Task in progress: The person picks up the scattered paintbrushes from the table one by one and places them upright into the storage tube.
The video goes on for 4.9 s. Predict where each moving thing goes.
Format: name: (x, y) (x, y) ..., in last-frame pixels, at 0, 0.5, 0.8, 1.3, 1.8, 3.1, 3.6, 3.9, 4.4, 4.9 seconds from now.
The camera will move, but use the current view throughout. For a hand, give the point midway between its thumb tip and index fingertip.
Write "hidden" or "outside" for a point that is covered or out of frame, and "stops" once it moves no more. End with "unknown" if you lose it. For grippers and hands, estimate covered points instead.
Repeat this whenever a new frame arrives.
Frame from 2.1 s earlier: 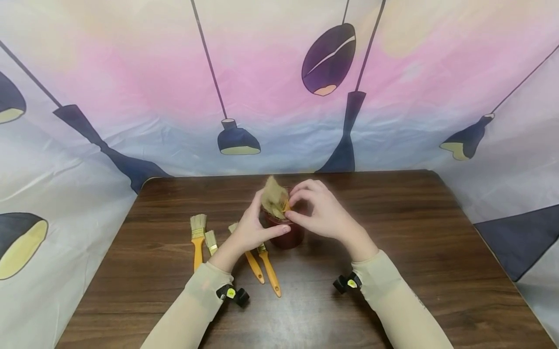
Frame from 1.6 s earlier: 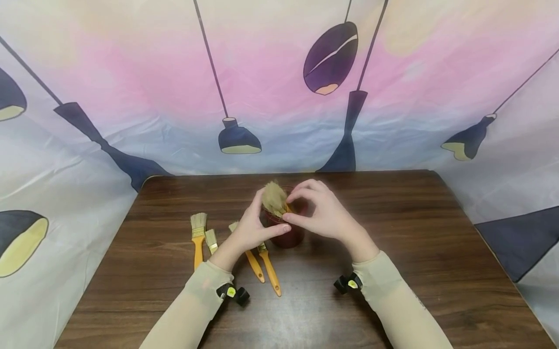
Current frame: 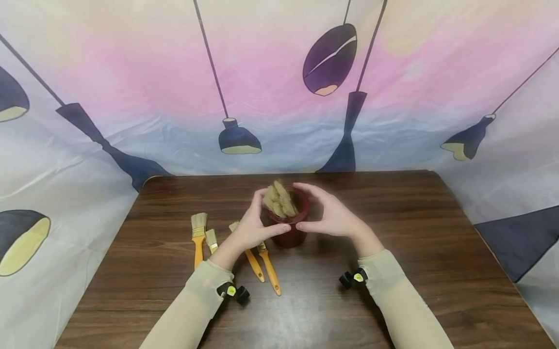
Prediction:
yellow-handled paintbrush: (198, 241) (198, 241) (198, 241) (198, 245) (187, 242) (301, 176) (302, 185) (308, 192) (308, 193) (304, 197)
dark red storage tube: (287, 223) (296, 222) stops
left hand: (276, 208) (261, 207) (199, 217) (185, 245) (178, 242) (295, 178) (295, 169) (301, 171) (298, 172) (294, 178)

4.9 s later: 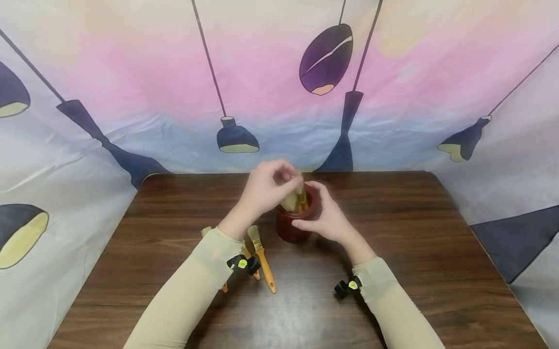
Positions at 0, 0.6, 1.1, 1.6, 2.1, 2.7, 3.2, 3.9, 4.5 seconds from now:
yellow-handled paintbrush: (225, 288) (225, 288) (214, 258) (201, 253) (211, 205) (287, 175) (291, 195) stops
left hand: (290, 176) (213, 212) (205, 250) (194, 253) (209, 203) (282, 174) (286, 188) (293, 195) (278, 194)

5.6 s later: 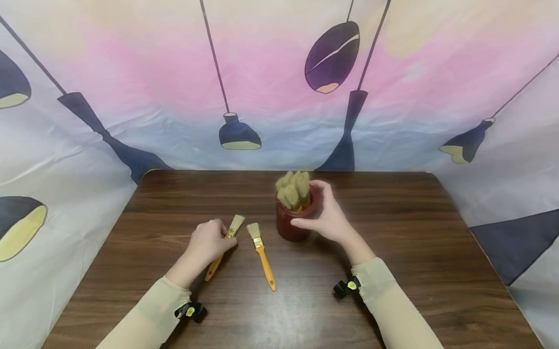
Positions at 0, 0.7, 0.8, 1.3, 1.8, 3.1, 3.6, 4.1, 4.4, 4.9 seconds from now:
yellow-handled paintbrush: (224, 245) (245, 181) (256, 176) (285, 186) (289, 191) (289, 199) hidden hidden hidden hidden
yellow-handled paintbrush: (262, 254) (262, 254) (262, 254) (262, 254) (262, 254) (262, 254) (262, 254) (248, 254) (239, 247) (244, 205)
left hand: (221, 240) (237, 175) (248, 172) (276, 182) (277, 184) (280, 201) (245, 227) (241, 248) (234, 245) (238, 199)

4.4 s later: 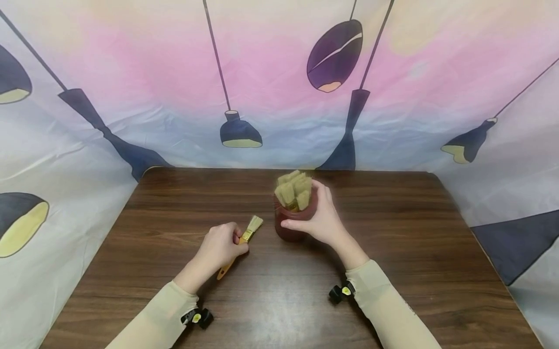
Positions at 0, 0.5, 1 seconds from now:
yellow-handled paintbrush: (239, 245) (246, 204) (282, 188)
left hand: (234, 243) (239, 198) (276, 186)

